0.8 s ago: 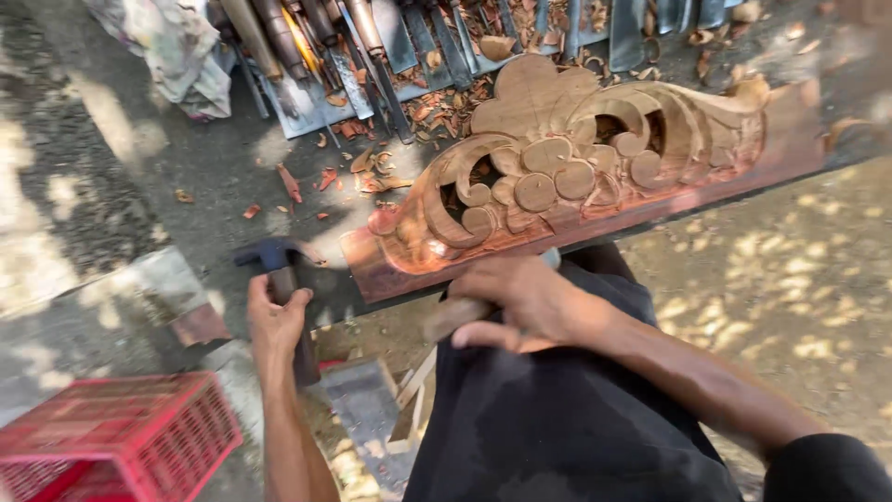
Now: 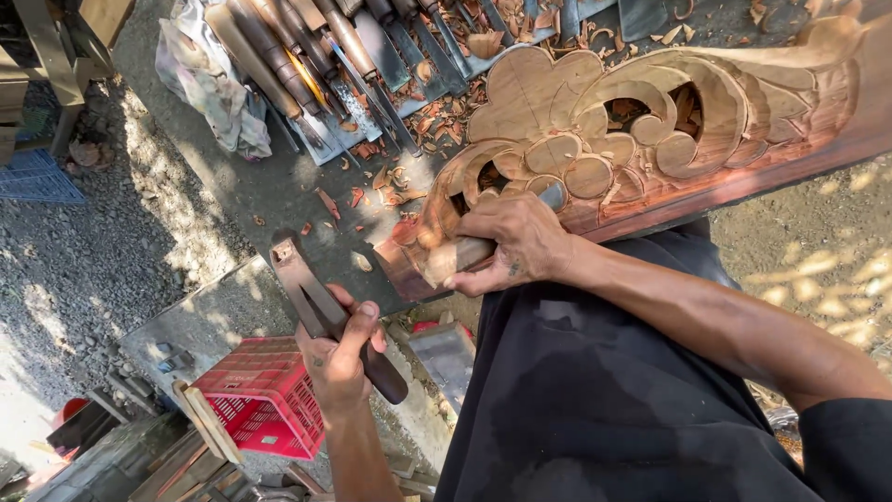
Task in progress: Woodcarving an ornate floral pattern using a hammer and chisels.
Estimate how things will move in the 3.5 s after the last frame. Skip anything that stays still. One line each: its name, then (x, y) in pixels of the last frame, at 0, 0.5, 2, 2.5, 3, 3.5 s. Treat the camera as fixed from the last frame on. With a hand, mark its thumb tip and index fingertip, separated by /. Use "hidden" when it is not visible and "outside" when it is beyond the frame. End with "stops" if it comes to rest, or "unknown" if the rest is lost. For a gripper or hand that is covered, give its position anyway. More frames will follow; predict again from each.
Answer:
claw hammer with dark wooden handle: (332, 315) (336, 320) (345, 326) (272, 360) (239, 393) (171, 445)
wooden-handled chisel: (491, 238) (491, 238) (496, 249) (500, 248) (499, 250) (499, 256)
left hand: (366, 310)/(346, 298) (375, 313)/(353, 300) (387, 325)/(366, 312) (342, 348)/(311, 335) (312, 378)/(274, 368) (267, 418)/(233, 425)
right hand: (457, 281)/(462, 237) (458, 279)/(474, 240) (470, 299)/(477, 256) (477, 294)/(477, 248) (476, 294)/(475, 250) (479, 301)/(478, 256)

